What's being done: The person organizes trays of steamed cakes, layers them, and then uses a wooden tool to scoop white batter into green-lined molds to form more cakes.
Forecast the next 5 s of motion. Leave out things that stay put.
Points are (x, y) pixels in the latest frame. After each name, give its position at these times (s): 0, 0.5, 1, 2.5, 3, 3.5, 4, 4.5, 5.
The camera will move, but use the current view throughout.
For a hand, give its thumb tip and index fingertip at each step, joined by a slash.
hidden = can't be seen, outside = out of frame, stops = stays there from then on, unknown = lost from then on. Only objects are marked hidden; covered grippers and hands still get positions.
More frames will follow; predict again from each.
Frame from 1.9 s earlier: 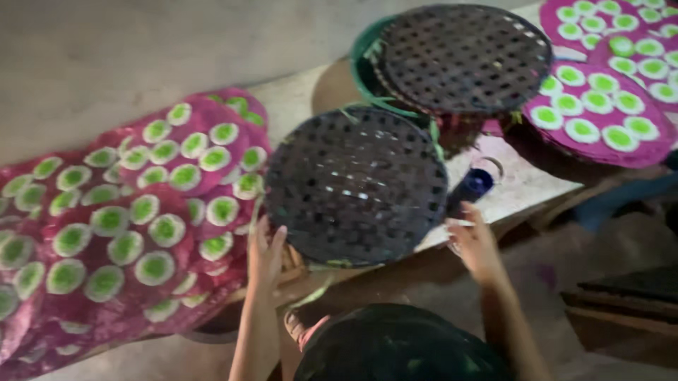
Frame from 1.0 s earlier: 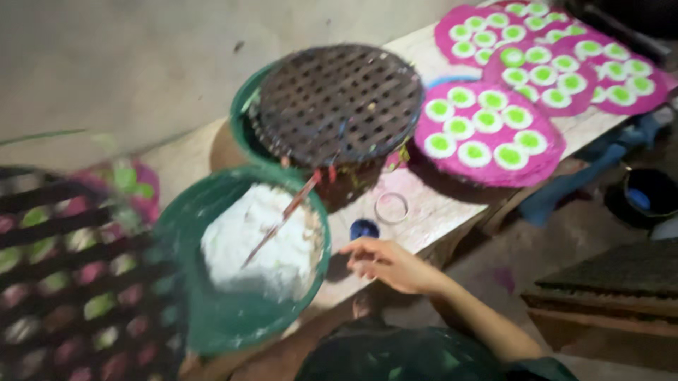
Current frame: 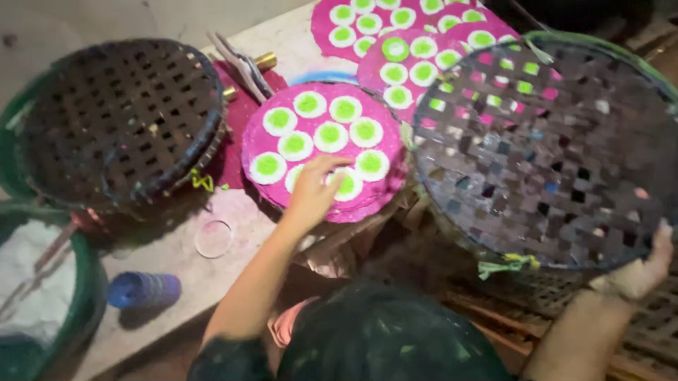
dark-rimmed woven bamboo tray: (546, 153) (560, 153) (475, 158) (338, 161) (340, 155) stops
pink sheet of ten cakes: (322, 150) (344, 140) (335, 147) (339, 158) stops
dark blue plastic cup: (127, 290) (127, 290) (127, 290) (127, 290) (127, 290) (127, 290) (127, 313) (128, 315) (124, 306)
left hand: (341, 179)/(346, 167) (413, 152)/(401, 144) (378, 117)/(373, 119) (286, 208)/(266, 201) (253, 248)/(210, 241) (176, 295)/(96, 327) (159, 298)/(93, 325) (163, 302)/(97, 317) (173, 289)/(81, 325)
right hand: (664, 234)/(634, 209) (673, 204)/(647, 183) (574, 164)/(549, 150) (403, 161)/(398, 166) (399, 148)/(396, 144) (266, 223)/(258, 220) (266, 221)/(259, 222) (275, 212)/(268, 214) (264, 217)/(254, 216)

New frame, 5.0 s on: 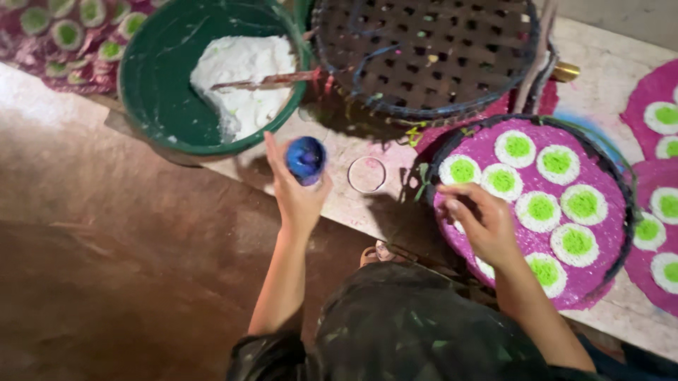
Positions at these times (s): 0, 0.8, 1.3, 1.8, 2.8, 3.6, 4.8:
blue-rimmed woven bamboo tray: (424, 40) (424, 40) (424, 40) (424, 40) (417, 28) (611, 221) (530, 200)
dark blue plastic cup: (305, 157) (502, 137) (640, 209) (673, 274) (635, 219) hidden hidden
translucent brown plastic cup: hidden (472, 221) (544, 273) (503, 251) (473, 243) hidden hidden
left hand: (329, 173)/(267, 137) (469, 242)/(460, 172) (524, 294)/(554, 238) (484, 268)/(498, 214) (407, 224)/(399, 192) (454, 194)/(458, 159) (545, 203)/(559, 176)
right hand: (448, 201)/(440, 189) (511, 137)/(515, 125) (632, 206)/(632, 196) (671, 272)/(674, 265) (498, 61)/(503, 66) outside outside

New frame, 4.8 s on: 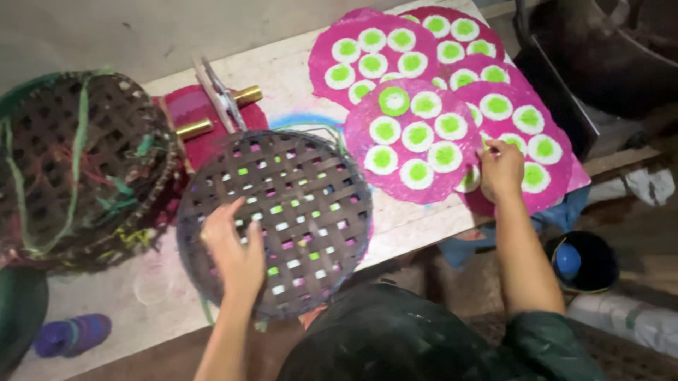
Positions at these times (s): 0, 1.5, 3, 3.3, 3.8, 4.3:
pink sheet of cakes, one green-rimmed: (413, 140) (439, 117) (266, 215) stops
indigo plastic cup: (53, 340) (53, 340) (47, 325) (18, 336) (194, 256) (241, 142)
left hand: (255, 228)/(239, 205) (376, 95)/(377, 84) (76, 317)/(9, 331) (50, 324)/outside (205, 274)/(133, 238) (230, 282)/(169, 254)
right hand: (479, 152)/(487, 143) (497, 70)/(498, 73) (177, 252)/(173, 245) (177, 256)/(173, 250) (198, 235)/(194, 227) (249, 129)/(246, 122)

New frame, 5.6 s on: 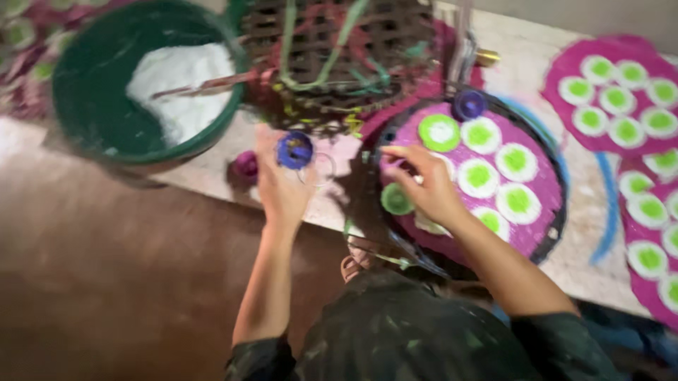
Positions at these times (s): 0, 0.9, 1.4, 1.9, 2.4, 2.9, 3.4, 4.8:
woven tray with green and red strings: (339, 40) (339, 40) (339, 40) (345, 2) (492, 144) (471, 182) stops
pink sheet of ten cakes: (655, 235) (655, 235) (655, 235) (655, 235) (655, 235) (655, 235) (655, 235) outside
mint green plastic cup: (397, 198) (388, 200) (383, 199) (383, 199) (383, 199) (383, 199) hidden hidden
navy plastic cup: (295, 150) (552, 233) hidden hidden hidden hidden hidden hidden
left hand: (314, 166)/(262, 130) (386, 196)/(384, 187) (348, 190)/(341, 175) (300, 168)/(294, 152) (367, 165)/(359, 129) (375, 205)/(364, 176) (447, 180)/(443, 148) (652, 221)/(647, 219)
right hand: (391, 170)/(387, 151) (573, 221)/(586, 207) (421, 48)/(424, 52) outside (616, 191)/(612, 171) (567, 207)/(570, 197) (656, 231)/(669, 215) outside

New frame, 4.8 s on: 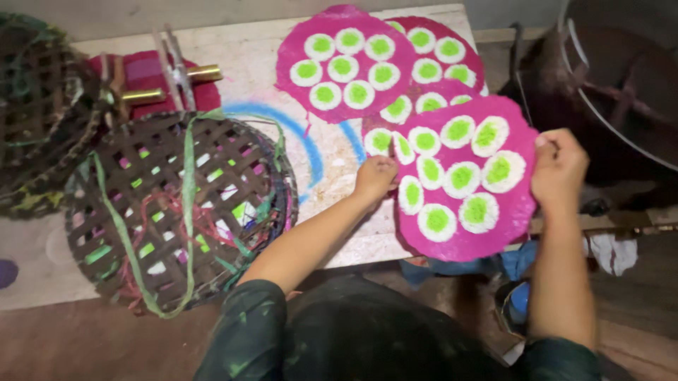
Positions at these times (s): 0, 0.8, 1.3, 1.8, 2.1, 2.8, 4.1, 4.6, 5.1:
pink sheet of ten cakes: (464, 178) (169, 206) (145, 209) stops
pink plastic cup: outside outside outside outside outside (109, 202) (236, 250) (263, 186) (253, 189)
dark purple plastic cup: hidden hidden hidden hidden hidden (59, 223) (88, 136) stops
bright blue plastic cup: hidden hidden hidden hidden hidden (95, 251) (123, 239) stops
left hand: (397, 167)/(396, 166) (89, 229)/(88, 227) (87, 257)/(54, 254) (8, 260)/outside outside (89, 269)/(11, 232) (122, 259)/(70, 222) (106, 262)/(47, 233) (109, 262)/(53, 227)
right hand: (542, 140)/(538, 145) (249, 122)/(251, 128) (243, 128)/(243, 123) (39, 206)/(30, 203) (50, 209)/(46, 208) (108, 191)/(108, 189) (246, 237)/(242, 226) (275, 176)/(274, 167) (233, 170)/(231, 152)

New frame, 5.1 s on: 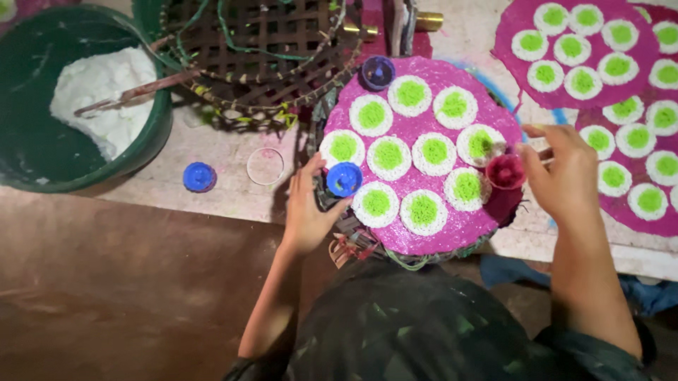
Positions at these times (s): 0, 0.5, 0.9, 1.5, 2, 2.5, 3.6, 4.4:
woven tray with teal string: (260, 26) (260, 26) (260, 26) outside (346, 91) (412, 150) (412, 144) (412, 155)
dark purple plastic cup: (377, 73) (367, 79) (362, 79) (362, 79) hidden hidden hidden hidden
left hand: (348, 201)/(317, 155) (341, 204)/(309, 157) (282, 207)/(252, 176) (237, 195)/(211, 168) (239, 142)/(221, 109) (325, 181)/(309, 154) (321, 171)/(309, 148) (323, 172)/(313, 148)
right hand: (520, 147)/(525, 128) (373, 87)/(373, 77) (344, 41)/(349, 40) outside (492, 120)/(507, 103) (511, 159)/(520, 147) (502, 169)/(518, 159) (514, 166)/(518, 155)

